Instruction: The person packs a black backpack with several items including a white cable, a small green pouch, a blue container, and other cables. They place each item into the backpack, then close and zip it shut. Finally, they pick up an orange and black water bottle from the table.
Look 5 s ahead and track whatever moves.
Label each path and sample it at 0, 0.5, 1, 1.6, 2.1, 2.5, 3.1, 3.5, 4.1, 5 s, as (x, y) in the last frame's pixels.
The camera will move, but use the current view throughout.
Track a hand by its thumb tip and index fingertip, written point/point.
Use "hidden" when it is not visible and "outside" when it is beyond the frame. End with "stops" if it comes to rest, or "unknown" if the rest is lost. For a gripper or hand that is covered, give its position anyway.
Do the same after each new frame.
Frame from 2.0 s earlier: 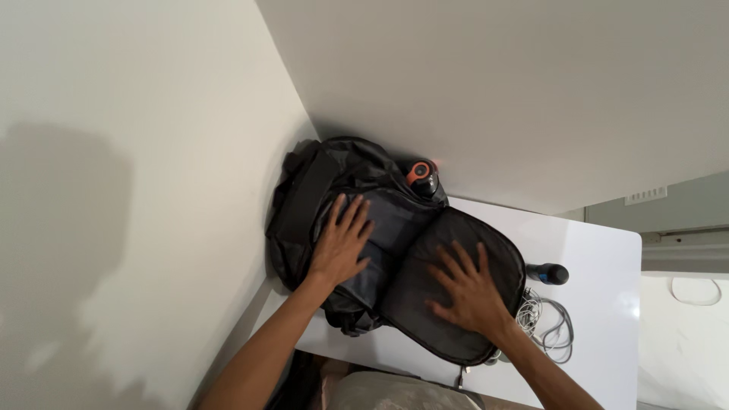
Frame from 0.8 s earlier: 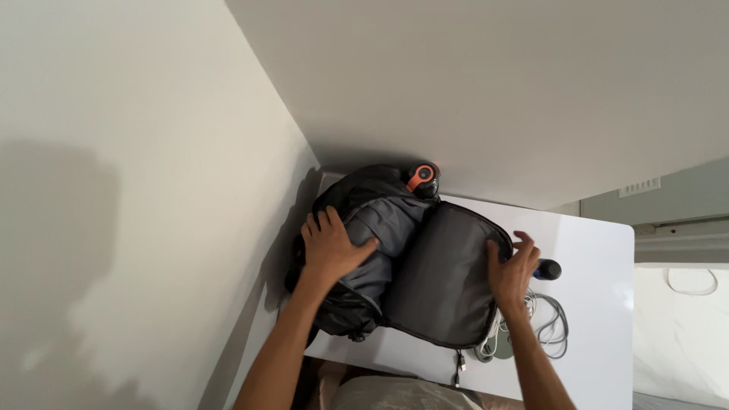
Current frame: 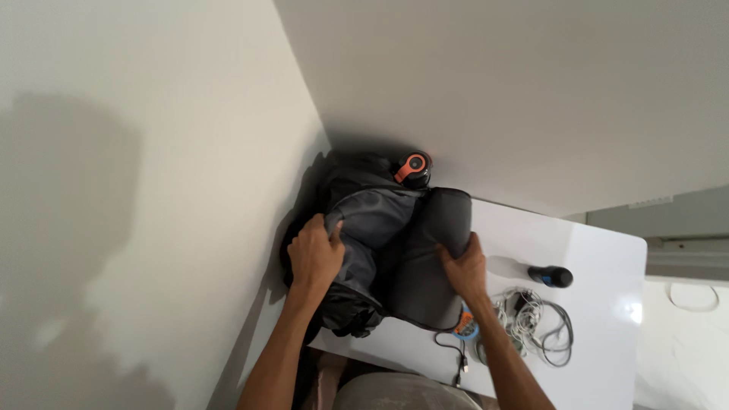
left hand: (340, 224)/(326, 230) (329, 228)/(310, 220) (363, 246)/(368, 210) (373, 243)/(374, 214) (385, 255)/(384, 223) (373, 264)/(375, 229) (385, 270)/(385, 236) (403, 279)/(398, 247) (452, 298)/(427, 247) (461, 295)/(435, 253)
right hand: (439, 245)/(463, 236) (454, 239)/(477, 226) (433, 254)/(445, 219) (422, 273)/(430, 248) (418, 288)/(408, 266) (418, 296)/(421, 271) (412, 300)/(416, 263) (439, 274)/(452, 234) (446, 262)/(478, 226) (458, 237)/(472, 199)

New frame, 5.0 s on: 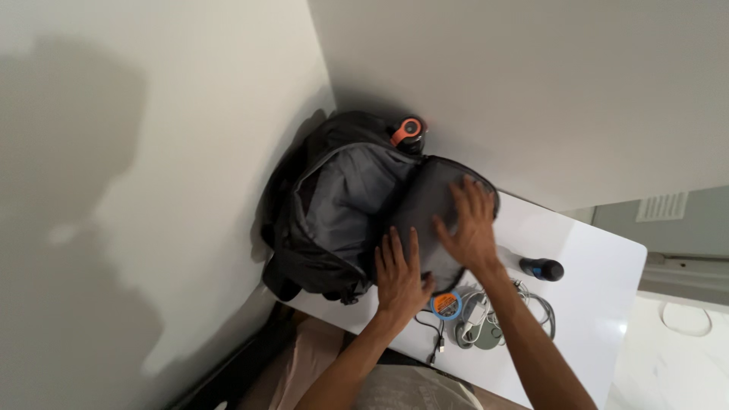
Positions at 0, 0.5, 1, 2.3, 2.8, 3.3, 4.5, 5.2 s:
black backpack: (364, 213) (362, 223) (359, 234) (364, 250) (362, 251) (360, 257) (364, 239) (376, 249)
left hand: (430, 277)/(410, 230) (452, 243)/(425, 197) (457, 238)/(447, 188) (472, 248)/(468, 210) (463, 229)/(462, 209) (461, 246)/(458, 213) (432, 290)/(422, 247) (489, 357)/(471, 323)
right hand: (435, 218)/(454, 181) (451, 178)/(451, 165) (449, 178)/(447, 173) (434, 186)/(428, 184) (435, 182)/(434, 182) (441, 189)/(437, 179) (432, 275)/(459, 233) (512, 355)/(526, 309)

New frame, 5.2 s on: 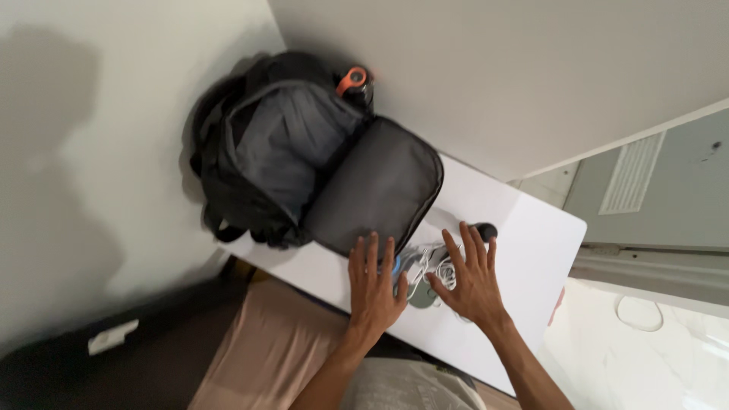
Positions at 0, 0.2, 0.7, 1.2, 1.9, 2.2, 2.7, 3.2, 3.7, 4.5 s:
white charger with coiled cable: (415, 269) (415, 269) (415, 269) (415, 269) (415, 269) (415, 269) (426, 280) (425, 291) (436, 296) (457, 300)
left hand: (404, 274)/(389, 240) (407, 297)/(398, 266) (411, 314)/(406, 285) (433, 329)/(422, 303) (433, 308)/(422, 287) (430, 298)/(418, 280) (431, 293)/(419, 279) (434, 305)/(419, 291) (436, 307)/(433, 297) (460, 319)/(449, 286)
right hand: (427, 275)/(445, 231) (435, 295)/(451, 253) (462, 318)/(475, 282) (481, 320)/(489, 288) (485, 272)/(508, 245) (483, 283)/(504, 256) (482, 301)/(501, 274) (473, 311)/(487, 280) (476, 312)/(480, 284) (478, 335)/(482, 303)

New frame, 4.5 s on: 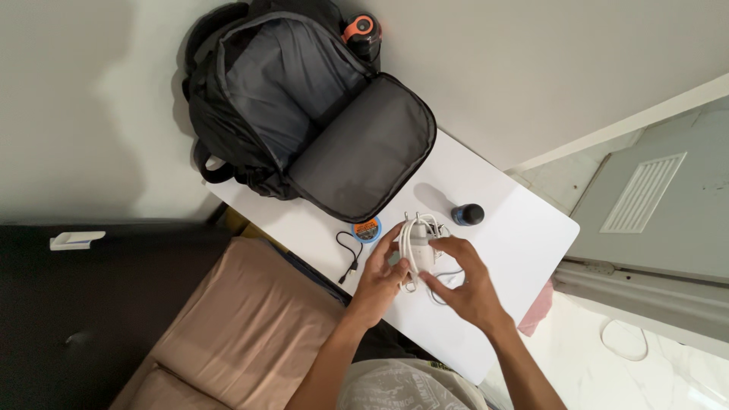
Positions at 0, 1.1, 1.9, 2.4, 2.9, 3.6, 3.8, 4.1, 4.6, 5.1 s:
white charger with coiled cable: (417, 253) (378, 226) (323, 153) (330, 130) (328, 132) (330, 136) (329, 132) (325, 144) stops
left hand: (409, 260)/(406, 229) (366, 233)/(365, 209) (297, 143)/(310, 123) (304, 124)/(306, 95) (296, 144)/(300, 98) (301, 147)/(305, 106) (301, 149)/(302, 105) (317, 170)/(313, 137) (283, 170)/(295, 141) (280, 158)/(272, 135)
right hand: (424, 278)/(433, 244) (388, 199)/(384, 192) (313, 141)/(324, 122) (305, 151)/(320, 106) (311, 167)/(327, 124) (313, 169)/(327, 127) (313, 167)/(328, 125) (327, 180)/(340, 139) (385, 189)/(341, 162) (375, 178)/(352, 163)

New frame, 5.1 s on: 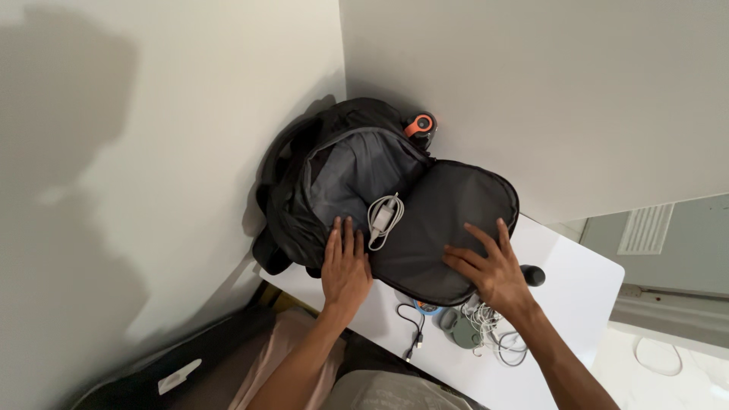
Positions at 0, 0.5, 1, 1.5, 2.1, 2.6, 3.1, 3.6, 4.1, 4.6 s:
round green pouch with ring handle: (462, 330) (462, 330) (462, 330) (462, 330) (462, 330) (462, 330) (472, 339) (471, 345) (494, 357) (506, 333)
left hand: (366, 254)/(355, 232) (364, 258)/(348, 235) (421, 287)/(406, 250) (446, 292)/(430, 256) (471, 343)/(464, 316) (457, 350)/(462, 322) (455, 346)/(464, 315) (461, 363)/(456, 334) (487, 379)/(481, 347) (487, 339)/(479, 322)
right hand: (467, 266)/(446, 256) (472, 269)/(455, 262) (453, 300)/(433, 256) (462, 311)/(465, 271) (497, 341)/(503, 304) (486, 354)/(488, 321) (485, 361)/(486, 329) (489, 361)/(492, 327) (506, 356)/(497, 329) (527, 337)/(512, 315)

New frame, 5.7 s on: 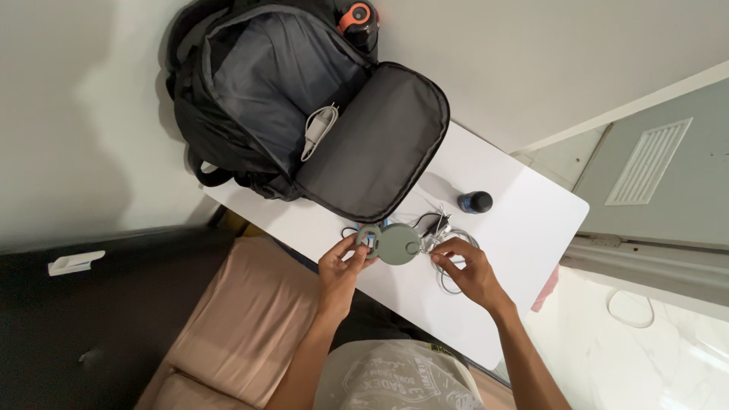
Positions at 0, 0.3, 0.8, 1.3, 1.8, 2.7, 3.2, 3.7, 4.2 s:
round green pouch with ring handle: (393, 244) (393, 245) (392, 245) (363, 222) (315, 159) (278, 76) (318, 80) (314, 93) hidden
left hand: (366, 246)/(369, 234) (363, 249)/(367, 238) (360, 251)/(365, 237) (328, 230)/(334, 216) (287, 178)/(291, 164) (278, 88)/(277, 77) (316, 91)/(318, 81) (313, 122)/(312, 105) (325, 168)/(318, 143)
right hand: (436, 260)/(434, 255) (439, 258)/(439, 251) (426, 254)/(420, 231) (420, 214)/(414, 212) (362, 162)/(362, 152) (315, 149)/(323, 116) (317, 153)/(324, 113) (323, 162)/(330, 119) (334, 189)/(344, 143)

